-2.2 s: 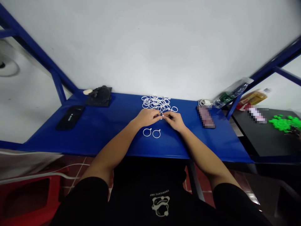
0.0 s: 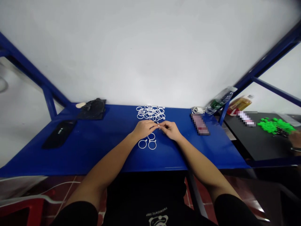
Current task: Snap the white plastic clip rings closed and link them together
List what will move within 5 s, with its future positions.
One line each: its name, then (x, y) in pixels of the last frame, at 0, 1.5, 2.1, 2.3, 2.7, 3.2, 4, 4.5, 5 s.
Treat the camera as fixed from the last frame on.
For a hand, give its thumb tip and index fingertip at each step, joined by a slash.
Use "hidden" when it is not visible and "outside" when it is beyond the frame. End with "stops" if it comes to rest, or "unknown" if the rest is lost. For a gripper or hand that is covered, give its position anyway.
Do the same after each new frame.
white plastic clip ring: (159, 127) hidden (149, 136) stops
white plastic clip ring: hidden (164, 117) (158, 123) (158, 123) (156, 123) (157, 133) stops
white plastic clip ring: hidden hidden hidden hidden hidden (166, 119) (169, 114) (159, 122) (158, 124)
left hand: (158, 126)/(158, 127) (156, 125)/(158, 125) (156, 122)/(158, 121) (156, 123)/(157, 123) (155, 122)/(155, 122) (159, 133)/(158, 131) (158, 131)/(159, 128) (158, 125)/(160, 123) (159, 126)/(156, 125)
right hand: (158, 126)/(158, 127) (166, 117)/(165, 116) (159, 123)/(156, 122) (159, 124)/(156, 123) (159, 125)/(154, 122) (166, 121)/(165, 117) (173, 116)/(172, 116) (159, 123)/(157, 123) (158, 125)/(156, 126)

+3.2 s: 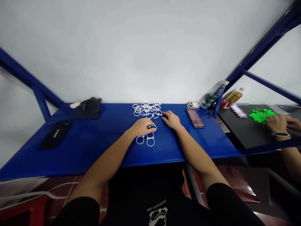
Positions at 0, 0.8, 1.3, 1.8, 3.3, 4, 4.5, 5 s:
white plastic clip ring: (163, 115) (165, 110) (155, 117) (154, 119) (150, 131) stops
left hand: (155, 128)/(155, 127) (155, 126)/(155, 123) (155, 120)/(156, 118) (155, 121)/(153, 121) (151, 121)/(152, 122) (148, 120)/(148, 119) (152, 119)/(154, 116) (152, 121)/(153, 118)
right hand: (163, 117)/(161, 113) (169, 111)/(168, 112) (156, 119)/(154, 119) (155, 120)/(153, 122) (152, 121)/(154, 122) (155, 117)/(153, 116) (153, 118)/(152, 118) (152, 119)/(152, 120)

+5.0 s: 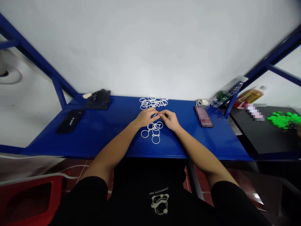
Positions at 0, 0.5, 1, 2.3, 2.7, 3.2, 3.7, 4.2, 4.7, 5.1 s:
white plastic clip ring: hidden (144, 107) (154, 109) (158, 118) (159, 118) hidden hidden hidden hidden hidden
white plastic clip ring: hidden hidden hidden (144, 107) (147, 109) (160, 116) (160, 117) (162, 115) (160, 118) (160, 118)
left hand: (158, 116)/(159, 114) (145, 110)/(145, 108) (154, 112)/(154, 112) (148, 110)/(145, 108) (150, 109)/(148, 110) (159, 115)/(160, 113) (160, 115)/(161, 114) (158, 112)/(159, 112) (151, 112)/(152, 111) (153, 113)/(152, 112)
right hand: (159, 114)/(158, 115) (160, 116)/(159, 117) (162, 113)/(161, 109) (162, 115)/(161, 116) (162, 113)/(161, 113) (162, 113)/(161, 114) stops

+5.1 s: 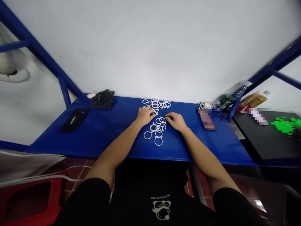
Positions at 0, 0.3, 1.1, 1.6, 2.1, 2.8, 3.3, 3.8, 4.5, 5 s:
white plastic clip ring: (155, 111) (156, 112) (165, 111) (164, 114) (162, 116) (169, 119) stops
white plastic clip ring: hidden hidden hidden hidden hidden (152, 113) (158, 114) (163, 117) (162, 121) (162, 122)
white plastic clip ring: hidden hidden hidden hidden hidden hidden hidden hidden (168, 104) (167, 111)
left hand: (156, 114)/(155, 113) (155, 114)/(154, 115) (157, 113)/(156, 113) (164, 116)/(164, 116) (163, 116)/(161, 116) (154, 113)/(153, 112) (160, 113)/(161, 112) (163, 115)/(163, 116) (163, 123)/(163, 122) (165, 124)/(165, 121)
right hand: (166, 117)/(165, 117) (166, 116)/(165, 115) (168, 113)/(166, 110) (165, 115)/(164, 114) (165, 117)/(163, 118) (171, 112)/(169, 112) (168, 114)/(167, 113) (165, 116)/(163, 117) (170, 106)/(167, 101) (169, 112)/(167, 112)

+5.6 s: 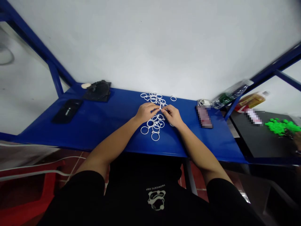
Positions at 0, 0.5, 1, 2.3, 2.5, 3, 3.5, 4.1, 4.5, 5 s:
white plastic clip ring: hidden hidden (165, 107) (160, 109) (160, 109) (161, 117) (161, 117) hidden hidden hidden
white plastic clip ring: (174, 99) (174, 99) (174, 99) (174, 99) (174, 99) (174, 98) (171, 105) (172, 103) (160, 110) (159, 111)
right hand: (161, 110)/(162, 112) (162, 110)/(160, 110) (168, 106)/(166, 105) (161, 110)/(160, 110) (161, 109)/(160, 109) (171, 102)/(173, 97) (169, 105)/(172, 99) (172, 102)/(170, 100) (160, 109)/(158, 109) (159, 109)/(159, 110)

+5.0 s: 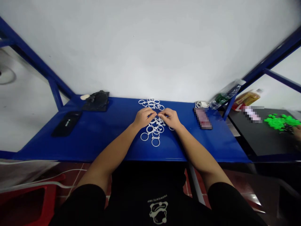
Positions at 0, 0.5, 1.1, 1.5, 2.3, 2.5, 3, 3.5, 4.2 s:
white plastic clip ring: (157, 116) (158, 123) (160, 124) hidden hidden hidden hidden hidden hidden
white plastic clip ring: (161, 108) (161, 110) (161, 115) (156, 115) (159, 113) (159, 116) (157, 118) hidden hidden
white plastic clip ring: hidden hidden (146, 104) (146, 104) (145, 105) (145, 105) (150, 111) (158, 114) (157, 118)
left hand: (156, 113)/(156, 114) (161, 123)/(162, 121) (155, 116)/(157, 115) (155, 115)/(156, 115) (154, 110)/(153, 109) (147, 109)/(148, 103) (153, 112)/(153, 110) (157, 114)/(158, 114) (156, 112)/(156, 113)
right hand: (157, 115)/(157, 115) (161, 114)/(159, 108) (161, 115)/(161, 113) (158, 115)/(154, 114) (160, 112)/(157, 112) (161, 113)/(158, 112) stops

